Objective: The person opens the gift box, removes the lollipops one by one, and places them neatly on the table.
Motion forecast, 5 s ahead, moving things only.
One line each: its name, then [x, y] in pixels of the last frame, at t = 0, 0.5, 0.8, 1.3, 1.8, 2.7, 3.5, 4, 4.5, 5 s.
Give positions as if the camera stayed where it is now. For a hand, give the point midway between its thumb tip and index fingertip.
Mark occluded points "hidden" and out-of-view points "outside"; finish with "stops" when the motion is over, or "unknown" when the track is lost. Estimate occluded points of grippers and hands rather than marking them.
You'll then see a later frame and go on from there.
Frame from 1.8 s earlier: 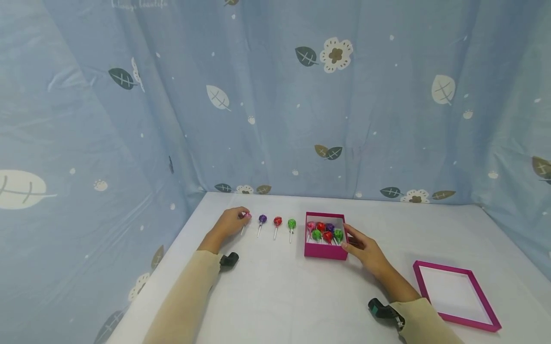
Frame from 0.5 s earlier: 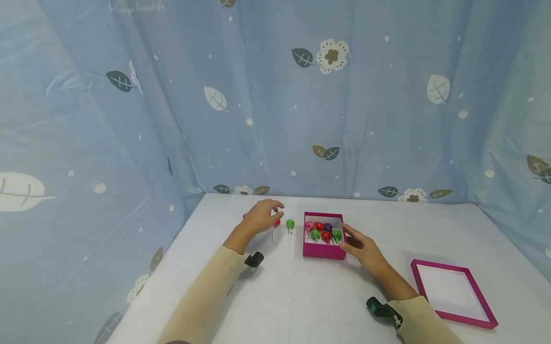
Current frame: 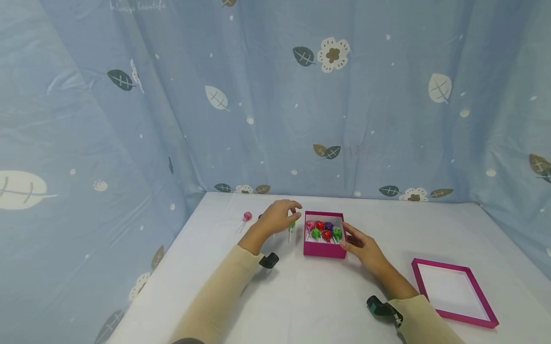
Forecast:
green lollipop: [316, 235] [316, 235] [316, 235] [316, 235] [317, 234] [317, 231] [318, 222] [311, 210] [284, 202] [258, 201]
left hand: [300, 213] [313, 220] [318, 227] [321, 231] [317, 237] [318, 229] [319, 221] [312, 209] [286, 202] [257, 199]

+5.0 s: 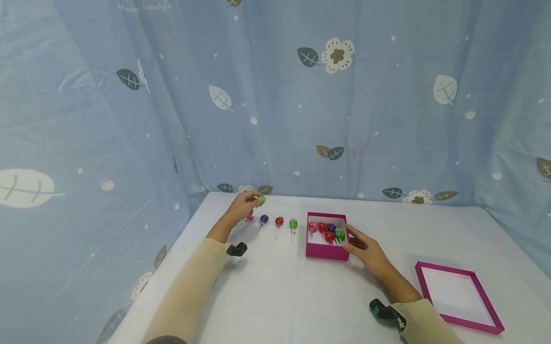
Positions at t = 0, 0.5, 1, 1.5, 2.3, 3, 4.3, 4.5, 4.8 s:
green lollipop: [261, 201] [257, 219] [245, 208] [235, 212] stops
left hand: [260, 199] [257, 215] [244, 205] [233, 211] [232, 214] [230, 209] [297, 215] [307, 220] [319, 228]

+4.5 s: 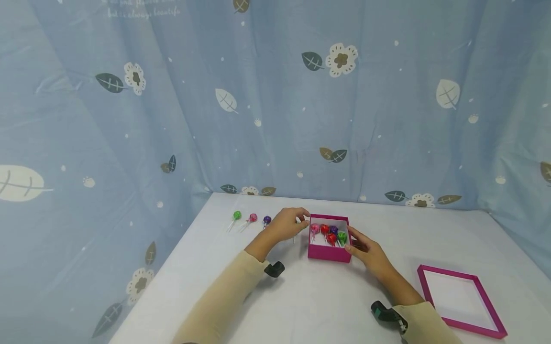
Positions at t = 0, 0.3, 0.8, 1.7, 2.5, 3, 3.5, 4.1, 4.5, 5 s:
red lollipop: [331, 240] [331, 240] [331, 240] hidden hidden [329, 224] [325, 221] [309, 229] [299, 240] [293, 251]
left hand: [309, 221] [321, 229] [333, 234] [334, 242] [335, 236] [333, 224] [328, 220] [311, 229] [300, 240] [293, 252]

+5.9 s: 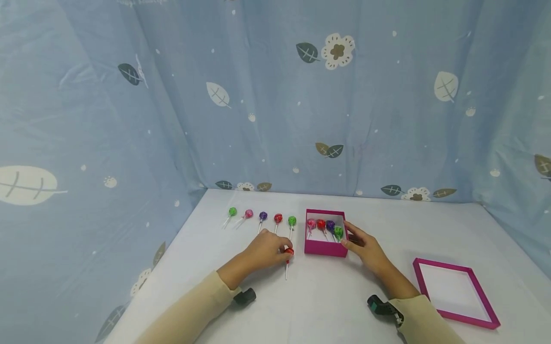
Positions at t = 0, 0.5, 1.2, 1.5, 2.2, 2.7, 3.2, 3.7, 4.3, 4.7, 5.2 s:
green lollipop: [338, 233] [338, 233] [338, 233] [338, 233] [338, 233] [338, 229] [340, 229] [337, 225] [324, 212] [310, 216] [295, 223]
left hand: [291, 257] [291, 256] [311, 227] [319, 224] [339, 232] [341, 233] [342, 235] [338, 229] [327, 212] [313, 217] [297, 224]

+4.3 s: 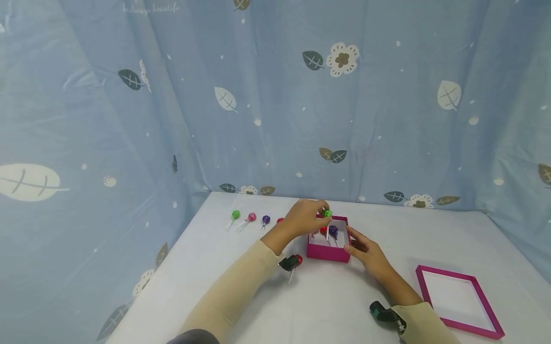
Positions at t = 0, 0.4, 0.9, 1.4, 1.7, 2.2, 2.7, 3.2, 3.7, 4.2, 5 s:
green lollipop: [327, 217] [312, 220] [297, 227] [286, 235] [280, 241] [274, 247] [273, 250] [274, 251] [273, 253] [273, 253] hidden
left hand: [330, 217] [316, 221] [299, 228] [289, 238] [282, 243] [276, 249] [275, 253] [275, 254] [277, 252] [297, 234] [328, 226]

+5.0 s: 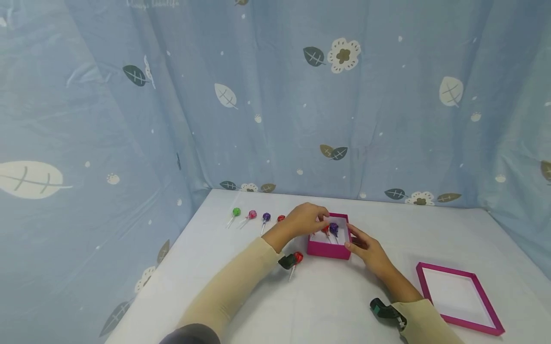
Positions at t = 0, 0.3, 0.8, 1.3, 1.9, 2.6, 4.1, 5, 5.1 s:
purple lollipop: [333, 228] [333, 228] [333, 228] [335, 228] [336, 228] [336, 230] [322, 217] [295, 222] [293, 223]
left hand: [328, 223] [333, 224] [338, 228] [336, 234] [341, 233] [336, 237] [326, 219] [298, 225] [296, 225]

